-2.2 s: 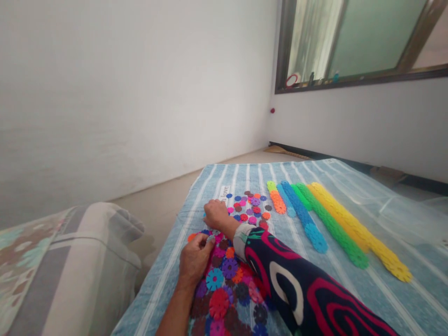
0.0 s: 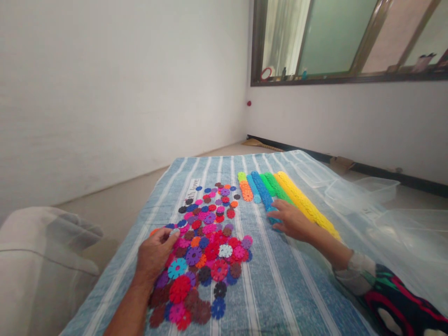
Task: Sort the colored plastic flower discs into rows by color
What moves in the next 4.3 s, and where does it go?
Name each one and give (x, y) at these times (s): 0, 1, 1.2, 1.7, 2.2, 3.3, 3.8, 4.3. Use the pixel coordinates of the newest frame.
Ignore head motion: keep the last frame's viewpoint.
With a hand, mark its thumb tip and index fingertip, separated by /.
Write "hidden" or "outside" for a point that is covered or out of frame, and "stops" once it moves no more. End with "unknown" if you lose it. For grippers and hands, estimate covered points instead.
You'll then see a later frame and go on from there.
turquoise flower disc: (274, 218) hidden hidden (281, 230) stops
small pale blue flower disc: (176, 231) (176, 231) (176, 231) (176, 231) (166, 238) (224, 256) hidden hidden
left hand: (179, 233)/(174, 239) (178, 232)/(175, 239) (178, 233)/(175, 241) (175, 236)/(174, 242) (173, 236)/(174, 242) (227, 255)/(228, 260) (187, 239)/(186, 229) (176, 237)/(181, 229)
right hand: (274, 226)/(268, 219) (258, 221)/(265, 216) (257, 222)/(263, 217) (239, 243)/(244, 245) (237, 247)/(242, 250) (235, 255)/(232, 260) stops

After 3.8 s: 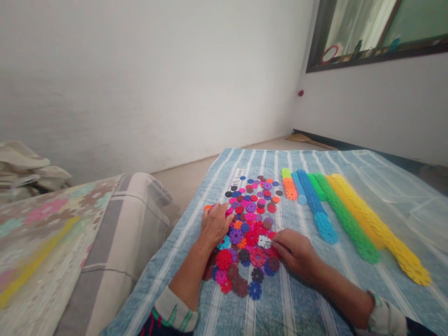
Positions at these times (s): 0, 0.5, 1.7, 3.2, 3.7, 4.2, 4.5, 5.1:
small pale blue flower disc: hidden hidden (273, 233) (306, 197) stops
left hand: (231, 215)/(230, 207) (222, 212)/(226, 206) (267, 234)/(276, 234) (258, 228)/(263, 228) (258, 228)/(262, 228) (257, 229)/(262, 229) (261, 236)/(263, 232) (260, 241)/(261, 240)
right hand: (275, 243)/(273, 249) (275, 244)/(272, 249) (276, 234)/(270, 236) (305, 196)/(306, 198) (305, 200)/(305, 201) (303, 202)/(303, 202) (275, 232)/(277, 233) (266, 245)/(264, 243)

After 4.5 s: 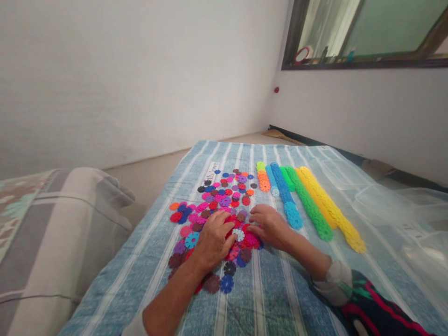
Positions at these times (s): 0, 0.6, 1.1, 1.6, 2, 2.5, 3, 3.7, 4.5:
large pale blue flower disc: (239, 234) (236, 237) (236, 238) (238, 236) (240, 235) (284, 193) (276, 190) (275, 191) (276, 195)
left hand: (234, 233)/(236, 229) (233, 238)/(234, 236) (235, 240)/(229, 246) (237, 237)/(234, 244) (238, 236)/(236, 240) (233, 226)/(233, 229) (232, 226)/(234, 231) (230, 225)/(232, 229) (203, 217)/(206, 219)
right hand: (248, 227)/(250, 227) (239, 241)/(237, 239) (241, 241)/(241, 245) (242, 238)/(240, 241) (244, 233)/(242, 240) (284, 191)/(282, 193) (277, 191)/(276, 195) (278, 193)/(275, 194) (240, 236)/(239, 238)

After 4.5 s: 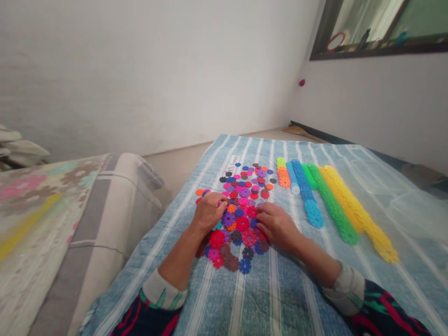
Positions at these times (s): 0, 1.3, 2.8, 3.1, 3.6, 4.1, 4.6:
turquoise flower disc: (218, 224) (216, 226) (280, 217) (319, 216) (318, 218) stops
left hand: (224, 202)/(226, 204) (214, 228)/(213, 221) (246, 221)/(242, 223) (242, 216)/(239, 219) (218, 233)/(216, 231) (211, 230)/(211, 229) (205, 216)/(209, 215)
right hand: (257, 224)/(256, 225) (259, 226)/(257, 225) (282, 211)/(283, 219) (323, 212)/(326, 220) (304, 216)/(302, 216) (276, 234)/(274, 239) (276, 233)/(274, 237)

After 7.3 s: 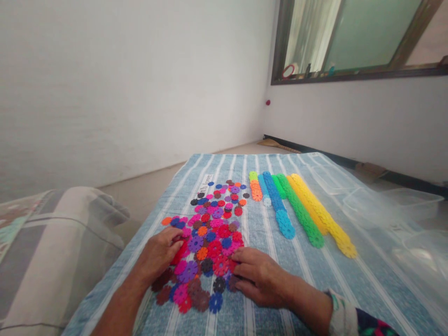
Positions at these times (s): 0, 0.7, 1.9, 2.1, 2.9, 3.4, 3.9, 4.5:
left hand: (182, 241)/(185, 240) (185, 240)/(188, 240) (187, 240)/(190, 241) (188, 240)/(190, 242) (188, 242)/(192, 243) (190, 243)/(194, 244) (191, 242)/(196, 243) (195, 239)/(198, 241)
right hand: (234, 285)/(235, 286) (235, 281)/(235, 286) (236, 280)/(236, 284) (236, 280)/(236, 285) (239, 281)/(235, 286) (234, 295)/(233, 294) (244, 267)/(239, 273) (243, 266)/(240, 271)

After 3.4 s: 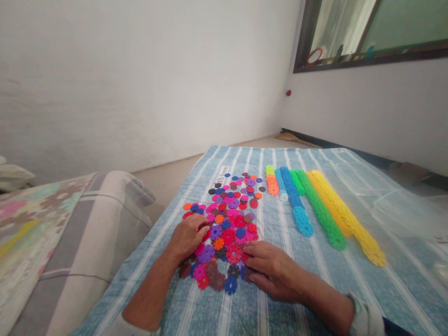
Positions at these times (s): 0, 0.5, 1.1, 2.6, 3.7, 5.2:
left hand: (208, 226)/(211, 228) (208, 226)/(212, 227) (212, 223)/(215, 225) (256, 191)/(257, 192) (247, 192)/(249, 194) (238, 187)/(236, 185)
right hand: (248, 278)/(247, 278) (258, 255)/(253, 260) (256, 253)/(253, 258) stops

